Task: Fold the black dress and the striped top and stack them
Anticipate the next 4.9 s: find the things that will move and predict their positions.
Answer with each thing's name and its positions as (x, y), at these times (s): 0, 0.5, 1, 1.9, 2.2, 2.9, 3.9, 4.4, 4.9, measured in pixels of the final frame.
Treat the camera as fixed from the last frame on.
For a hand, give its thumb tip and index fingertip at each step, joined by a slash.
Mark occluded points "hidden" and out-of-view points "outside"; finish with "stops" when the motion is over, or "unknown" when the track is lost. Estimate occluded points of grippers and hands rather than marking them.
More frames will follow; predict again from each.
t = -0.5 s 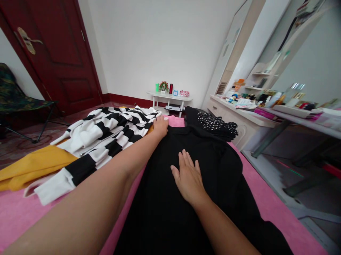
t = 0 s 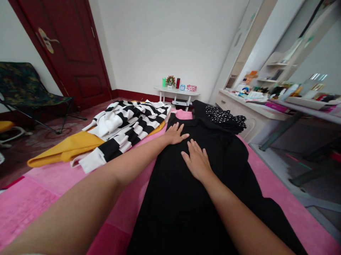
black dress: (192, 184) (192, 184) (192, 184) (192, 184) (195, 187) (195, 188) (195, 206) (200, 195) (205, 199)
left hand: (189, 134)/(183, 125) (182, 174)/(181, 157) (190, 153)/(190, 143) (191, 155)/(190, 144) unknown
right hand: (184, 152)/(189, 142) (185, 151)/(191, 143) (193, 150)/(194, 144) (207, 160)/(206, 152) (209, 158)/(214, 157) (245, 179)/(252, 185) (281, 111)/(279, 113) (252, 197)/(249, 177) (281, 228)/(254, 203)

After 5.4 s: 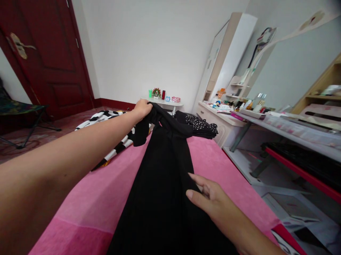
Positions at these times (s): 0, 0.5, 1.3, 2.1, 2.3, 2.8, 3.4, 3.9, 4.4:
black dress: (166, 183) (165, 175) (162, 166) (167, 158) (168, 160) (171, 162) (167, 160) stops
left hand: (150, 107)/(152, 108) (144, 125)/(150, 119) (170, 125)/(167, 127) (174, 138)/(170, 131) (174, 145)/(178, 136) (172, 151)/(177, 139) (160, 128)/(159, 130) (166, 129)/(160, 133) (155, 128)/(155, 128)
right hand: (184, 192)/(178, 173) (167, 155)/(170, 144) (166, 155)/(165, 148) (188, 125)/(184, 122) (186, 131)/(180, 128) (191, 129)/(191, 127) (187, 130)/(188, 127) (185, 130)/(186, 132) (176, 128)/(178, 124)

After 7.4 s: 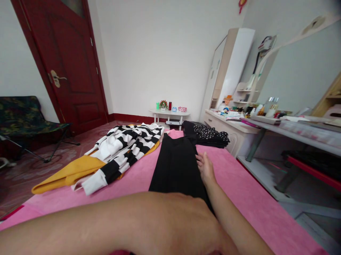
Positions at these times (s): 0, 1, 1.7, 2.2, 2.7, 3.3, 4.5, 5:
black dress: (178, 174) (180, 177) (176, 168) (175, 168) (180, 187) (178, 214) hidden (177, 165)
left hand: outside (191, 164)/(195, 162) (192, 169)/(197, 160) (191, 168)/(191, 151) (189, 162)/(186, 149) (184, 200)/(184, 173) unknown
right hand: (205, 153)/(197, 152) (196, 168)/(193, 169) (192, 135)/(196, 133) (190, 138)/(192, 134) (186, 148)/(183, 146) (205, 193)/(196, 175) unknown

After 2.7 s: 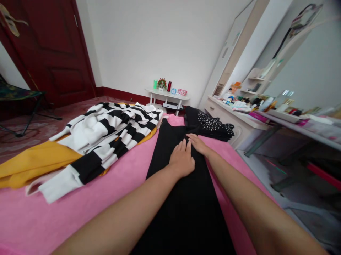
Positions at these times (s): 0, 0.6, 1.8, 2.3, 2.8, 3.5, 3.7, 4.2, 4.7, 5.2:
black dress: (178, 184) (180, 229) hidden (179, 161) (180, 162) (187, 182) (191, 188) (180, 173) stops
left hand: (193, 158)/(190, 141) (190, 215)/(189, 175) unknown
right hand: (189, 138)/(185, 135) (216, 204)/(207, 181) unknown

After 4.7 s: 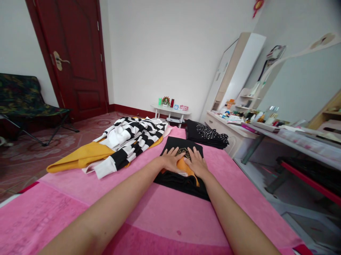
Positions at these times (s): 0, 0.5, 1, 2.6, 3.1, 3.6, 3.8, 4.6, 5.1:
black dress: (182, 166) (182, 166) (181, 167) (183, 166) (192, 160) (195, 166) (196, 166) (203, 128) (200, 126)
left hand: (186, 175)/(185, 152) (187, 178)/(185, 157) (179, 175)/(180, 173) unknown
right hand: (185, 158)/(189, 148) (184, 164)/(188, 153) (187, 166)/(187, 156) (197, 160)/(205, 154) (190, 162)/(195, 150) (200, 165)/(199, 159) (203, 165)/(201, 159) (200, 134)/(201, 123) (206, 128)/(199, 124)

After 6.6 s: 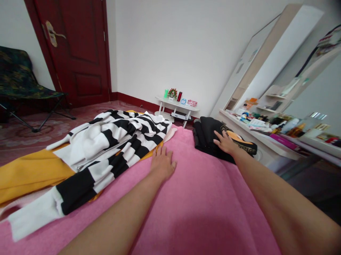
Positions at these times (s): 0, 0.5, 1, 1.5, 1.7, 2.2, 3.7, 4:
black and white striped top: (113, 145) (113, 145) (113, 145) (113, 145) (113, 145) (110, 144) (165, 183) (163, 189)
left hand: (176, 160)/(172, 152) (176, 160)/(172, 151) (178, 161)/(172, 152) (173, 181)/(168, 166) (172, 185)/(167, 168) (141, 160)/(145, 147) (142, 145)/(140, 134) (141, 143)/(137, 139)
right hand: (215, 138)/(216, 131) (202, 136)/(207, 127) (198, 162)/(206, 157) (203, 182)/(210, 174) (204, 186)/(210, 177) (209, 188)/(209, 179) (171, 204)/(174, 175) (168, 210)/(168, 210)

